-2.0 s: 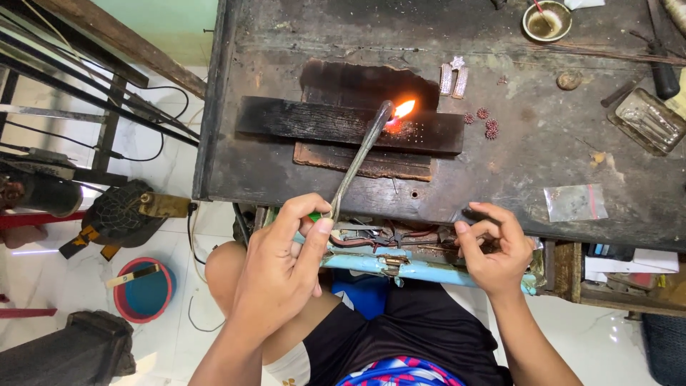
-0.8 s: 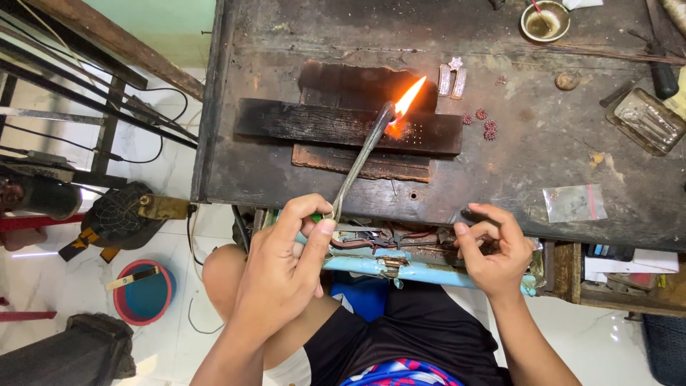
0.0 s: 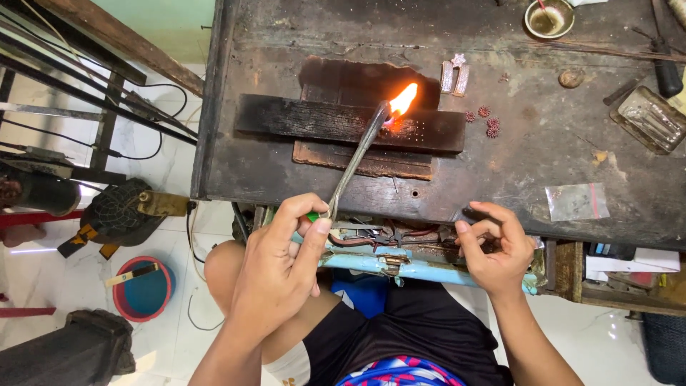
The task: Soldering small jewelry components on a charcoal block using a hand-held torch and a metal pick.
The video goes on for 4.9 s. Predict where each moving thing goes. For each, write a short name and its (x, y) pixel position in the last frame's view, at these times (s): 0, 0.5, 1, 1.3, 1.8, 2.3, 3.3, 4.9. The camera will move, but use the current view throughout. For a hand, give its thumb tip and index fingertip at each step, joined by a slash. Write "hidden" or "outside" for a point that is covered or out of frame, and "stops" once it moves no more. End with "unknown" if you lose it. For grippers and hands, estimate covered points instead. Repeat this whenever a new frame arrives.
hand-held metal gas torch: (343, 183) (343, 184) (352, 185) (353, 184) (353, 187) (354, 189) (351, 197) (351, 196)
left hand: (323, 225)/(327, 214) (323, 225)/(328, 215) (332, 224)/(339, 214) (334, 224)/(340, 214) (331, 227)/(337, 216) (336, 228)/(341, 215) (237, 268)/(248, 234) (185, 337)/(180, 356)
right hand: (462, 222)/(474, 208) (461, 222)/(474, 207) (462, 223)/(474, 208) (462, 222)/(474, 208) (462, 222)/(474, 207) (415, 239)/(412, 219) (333, 234)/(315, 237) (328, 236)/(311, 237)

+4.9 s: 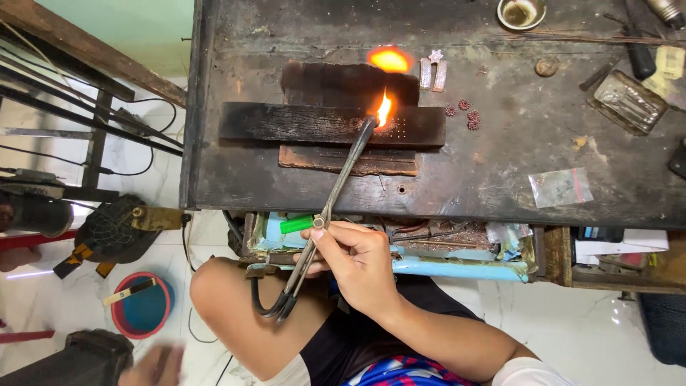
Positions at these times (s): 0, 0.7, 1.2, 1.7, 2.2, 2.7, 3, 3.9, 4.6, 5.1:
left hand: (182, 346)/(179, 366) (318, 250)/(314, 207) (320, 255)/(323, 215) (324, 237)/(325, 221) (309, 239)/(310, 225) (314, 236)/(315, 225) (310, 233)/(310, 222) (309, 236)/(313, 223) stops
right hand: (315, 232)/(299, 235) (323, 229)/(318, 259) (328, 236)/(329, 264) (328, 234)/(337, 264) (438, 230)/(427, 229) (474, 205)/(464, 209) stops

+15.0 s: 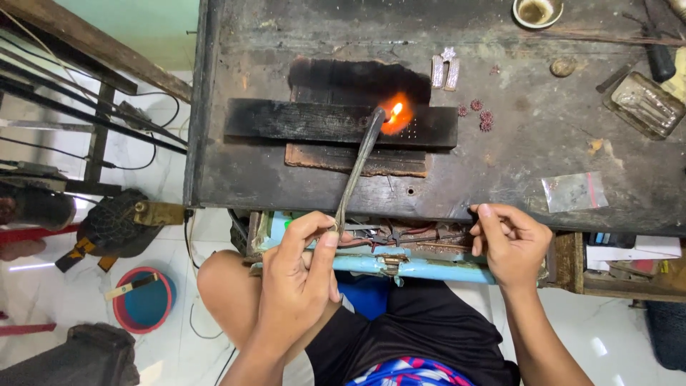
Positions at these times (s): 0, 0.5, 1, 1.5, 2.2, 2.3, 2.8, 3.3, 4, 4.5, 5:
hand-held metal gas torch: (349, 188) (350, 188) (348, 187) (351, 189) (356, 191) (360, 193) (364, 190) (366, 189) (373, 189) (376, 185) (369, 184)
left hand: (331, 240)/(334, 224) (330, 240)/(334, 224) (330, 241)/(333, 225) (332, 241)/(336, 226) (337, 243)/(339, 227) (341, 245)/(342, 230) (343, 241)/(346, 227) (344, 240)/(349, 228) (352, 237)/(357, 225) (356, 232)/(362, 225) (346, 232)/(351, 219)

